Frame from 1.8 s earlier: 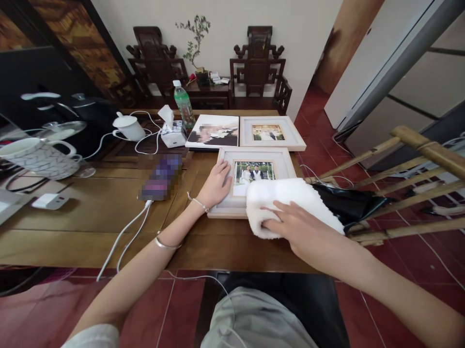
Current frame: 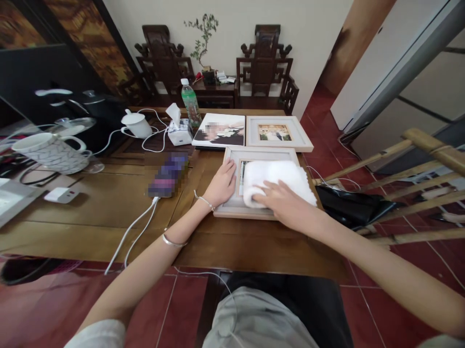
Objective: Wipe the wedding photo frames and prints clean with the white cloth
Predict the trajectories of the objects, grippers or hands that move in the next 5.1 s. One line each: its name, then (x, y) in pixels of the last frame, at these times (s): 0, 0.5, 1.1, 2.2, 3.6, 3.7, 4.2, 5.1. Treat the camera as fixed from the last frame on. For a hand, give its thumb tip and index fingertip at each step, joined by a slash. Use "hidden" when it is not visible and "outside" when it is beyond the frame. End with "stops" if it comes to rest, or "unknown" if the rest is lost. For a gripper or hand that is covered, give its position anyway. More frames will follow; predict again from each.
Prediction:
white fluffy cloth: (278, 184) (258, 170) (273, 191) (331, 190) (317, 166) (323, 181) (309, 159) (305, 160)
left hand: (235, 176)/(240, 165) (232, 166)/(236, 158) (237, 171)/(240, 162) (235, 175)/(241, 168) stops
right hand: (278, 202)/(254, 201) (243, 186)/(237, 186) (260, 211)/(251, 211) (308, 207)/(301, 207) (312, 178)/(295, 179) (319, 195)/(297, 196) (307, 172)/(287, 170) (301, 174)/(283, 172)

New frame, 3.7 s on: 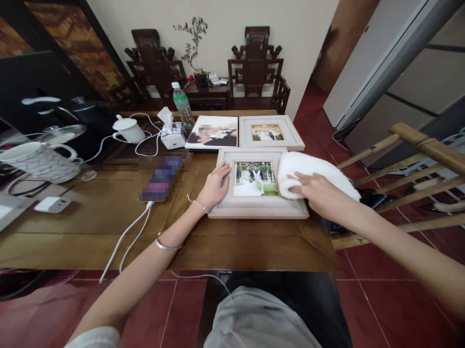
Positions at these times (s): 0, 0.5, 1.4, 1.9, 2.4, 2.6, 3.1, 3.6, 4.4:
white fluffy cloth: (315, 178) (301, 157) (297, 158) (320, 200) (291, 151) (283, 154) (296, 207) (279, 153) (276, 172)
right hand: (311, 192)/(291, 194) (300, 170)/(280, 168) (294, 172)/(276, 171) (319, 221)/(293, 219) (289, 166)/(274, 161) (277, 169)/(265, 166) (296, 230)/(271, 228) (275, 169)/(260, 162) (276, 191)/(254, 186)

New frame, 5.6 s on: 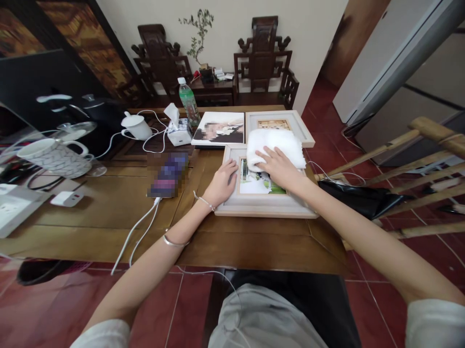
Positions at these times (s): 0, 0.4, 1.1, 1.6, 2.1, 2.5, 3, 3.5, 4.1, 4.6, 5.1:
white fluffy cloth: (275, 151) (282, 182) (262, 153) (264, 192) (299, 190) (263, 190) (302, 193) (323, 198) (318, 173) (305, 202) (255, 183)
left hand: (236, 174)/(242, 169) (237, 174)/(243, 169) (236, 167)/(238, 152) (234, 165)/(239, 159) (239, 171)/(241, 165) (234, 173)/(240, 166) (236, 174)/(240, 166) (237, 175)/(240, 166) (237, 175)/(240, 166) (238, 173)/(240, 166) (224, 159)/(233, 156)
right hand: (270, 167)/(257, 165) (286, 199)/(263, 199) (247, 170)/(241, 168) (254, 215)/(240, 217) (288, 210)/(271, 209) (244, 209)/(241, 212) (279, 210)/(272, 211) (298, 214)/(290, 213) (310, 189)/(297, 188) (297, 225)/(277, 219) (236, 203)/(232, 202)

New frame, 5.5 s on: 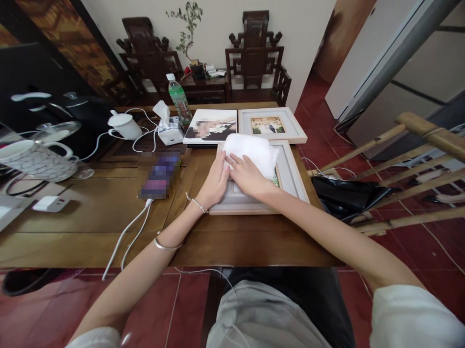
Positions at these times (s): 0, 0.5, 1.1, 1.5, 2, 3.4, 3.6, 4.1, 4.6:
white fluffy cloth: (251, 158) (263, 138) (257, 146) (300, 143) (313, 184) (299, 167) (300, 167) (322, 134) (339, 143)
left hand: (228, 166)/(227, 150) (237, 175)/(243, 169) (236, 176)/(241, 169) (235, 176)/(239, 168) (233, 173)/(235, 163) stops
right hand: (231, 174)/(227, 172) (262, 157)/(241, 150) (249, 158)/(242, 162) (292, 156)/(284, 162) (320, 195)/(295, 197) (298, 183)/(287, 182) (292, 180)/(283, 180) (323, 145)/(330, 126) (342, 134)/(352, 118)

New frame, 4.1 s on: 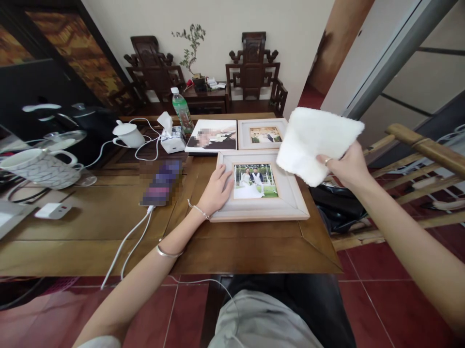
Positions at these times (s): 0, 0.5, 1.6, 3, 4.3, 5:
white fluffy cloth: (316, 144) (332, 152) (300, 184) (283, 157) (288, 198) (274, 158)
right hand: (317, 154)/(323, 137) (333, 145)/(342, 130) (302, 197)/(287, 198) (280, 171)/(267, 171) (292, 215)/(273, 222) (269, 170)/(257, 170)

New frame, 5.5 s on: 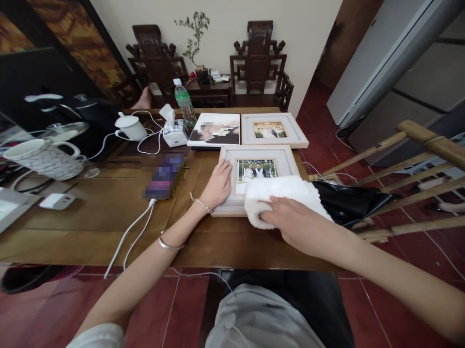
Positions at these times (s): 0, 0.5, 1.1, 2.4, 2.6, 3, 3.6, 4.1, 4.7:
white fluffy cloth: (283, 201) (276, 157) (267, 174) (252, 159) (255, 179) (291, 196) (301, 201) (263, 196) (309, 173)
left hand: (230, 176)/(234, 166) (228, 177)/(234, 165) (228, 177)/(234, 165) (228, 167)/(227, 152) (227, 166)/(230, 155) (229, 176)/(236, 166) stops
right hand: (284, 220)/(264, 223) (274, 173)/(258, 172) (264, 187)/(246, 186) (232, 171)/(228, 166) (237, 193)/(231, 191) (268, 213)/(260, 211) (275, 218)/(269, 211) (241, 214)/(241, 210) (302, 188)/(292, 189)

